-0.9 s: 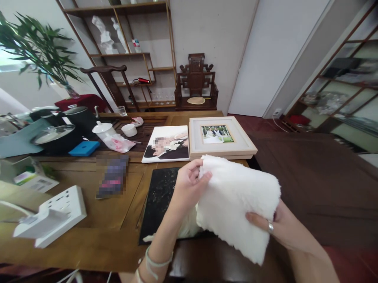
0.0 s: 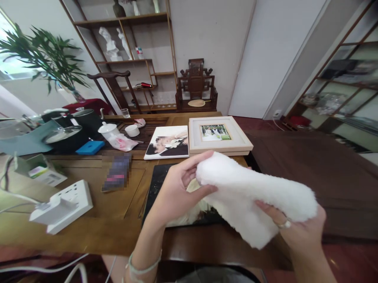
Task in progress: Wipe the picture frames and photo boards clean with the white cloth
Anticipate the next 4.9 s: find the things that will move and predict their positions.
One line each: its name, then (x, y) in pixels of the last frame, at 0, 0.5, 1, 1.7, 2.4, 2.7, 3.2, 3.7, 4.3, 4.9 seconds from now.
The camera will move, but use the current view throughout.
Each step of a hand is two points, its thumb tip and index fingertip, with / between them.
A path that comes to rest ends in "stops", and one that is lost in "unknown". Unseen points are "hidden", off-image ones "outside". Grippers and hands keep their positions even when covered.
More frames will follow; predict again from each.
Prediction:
white fluffy cloth: (253, 196) (232, 198) (230, 197) (235, 194) (239, 191) (238, 190) (232, 174) (239, 212) (227, 180) (226, 173)
left hand: (219, 185)/(217, 157) (207, 172)/(207, 169) (207, 169)/(205, 162) (160, 179)/(155, 172) (162, 187)/(160, 174) (165, 191)/(164, 176) (166, 191)/(166, 177) (167, 192)/(168, 176) (169, 194)/(169, 179) (170, 196)/(170, 180)
right hand: (253, 197)/(260, 182) (247, 190)/(252, 183) (237, 191)/(240, 169) unknown

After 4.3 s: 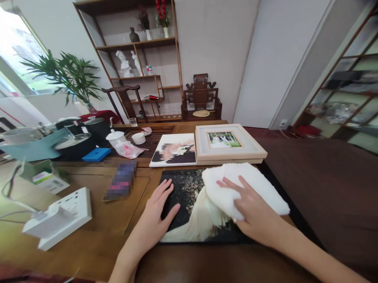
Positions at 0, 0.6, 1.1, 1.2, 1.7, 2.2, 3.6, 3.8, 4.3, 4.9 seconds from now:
white fluffy cloth: (243, 190) (242, 182) (247, 232) (245, 217) (243, 200) (234, 186) (244, 205) (247, 222) (227, 183) (225, 218)
left hand: (176, 205)/(177, 187) (177, 208)/(177, 188) (175, 206)/(176, 191) (175, 207)/(176, 191) (176, 210)/(175, 194) (176, 212)/(176, 193) (174, 199)/(176, 186) (172, 197)/(177, 185) (170, 204)/(175, 190) (171, 204)/(175, 188)
right hand: (245, 219)/(233, 219) (235, 201)/(223, 194) outside/(234, 272) (252, 256)/(235, 249) (237, 230)/(222, 220) (225, 205)/(216, 198) (241, 236)/(224, 227) (244, 258)/(228, 250) (213, 198)/(208, 192) (210, 245)/(200, 231)

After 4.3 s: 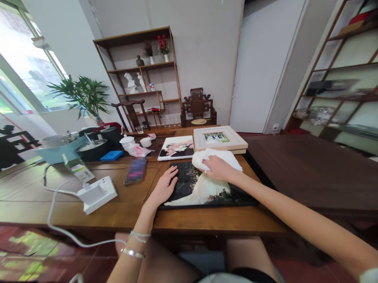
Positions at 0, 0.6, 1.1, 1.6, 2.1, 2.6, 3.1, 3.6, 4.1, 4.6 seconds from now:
white fluffy cloth: (216, 161) (214, 179) (206, 183) (209, 164) (206, 200) (196, 162) (211, 163) (241, 195) (234, 163) (239, 186)
right hand: (207, 171)/(203, 169) (204, 195)/(198, 190) (198, 201)/(188, 197) (195, 174)/(191, 171) (195, 229)/(186, 224) (181, 163)/(181, 163) (200, 168)/(200, 168) (249, 217)/(238, 221) (229, 172)/(222, 171) (243, 207)/(233, 207)

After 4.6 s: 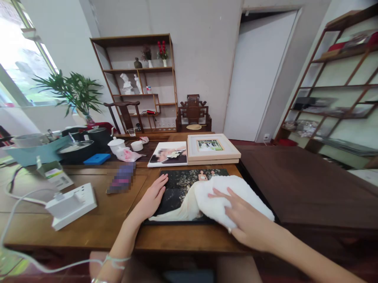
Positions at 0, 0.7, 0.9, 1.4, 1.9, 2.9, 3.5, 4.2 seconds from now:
white fluffy cloth: (232, 200) (233, 218) (224, 188) (229, 207) (216, 174) (207, 177) (198, 184) (197, 210)
right hand: (234, 226)/(224, 225) (234, 254)/(221, 250) (223, 208)/(211, 204) (221, 237)/(211, 234) (207, 187)/(199, 183) (195, 194)/(188, 188) (187, 202)/(178, 194) (187, 248)/(177, 239)

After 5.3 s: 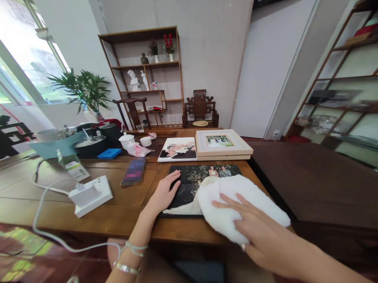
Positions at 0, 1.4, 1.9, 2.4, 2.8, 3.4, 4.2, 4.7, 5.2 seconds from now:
white fluffy cloth: (239, 205) (227, 166) (238, 207) (222, 167) (224, 204) (219, 194) (213, 175) (213, 189) (205, 186)
right hand: (250, 241)/(237, 244) (220, 178)/(213, 175) (235, 241)/(220, 237) (215, 182)/(207, 179) (225, 239)/(213, 235) (210, 220)/(199, 213) (202, 192)/(195, 186) (202, 212)/(194, 205) (192, 210)/(185, 204)

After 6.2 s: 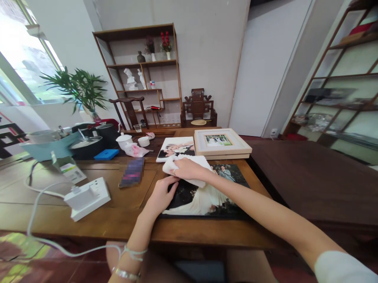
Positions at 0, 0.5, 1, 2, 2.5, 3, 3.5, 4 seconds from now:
white fluffy cloth: (189, 168) (236, 170) (249, 214) (251, 214) (231, 169) (240, 210) (226, 168) (226, 204)
right hand: (172, 170)/(174, 170) (224, 169)/(222, 170) (248, 246)/(234, 244) (252, 250)/(242, 252) (221, 177)/(218, 177) (237, 244)/(225, 243) (213, 177)/(210, 175) (225, 234)/(212, 231)

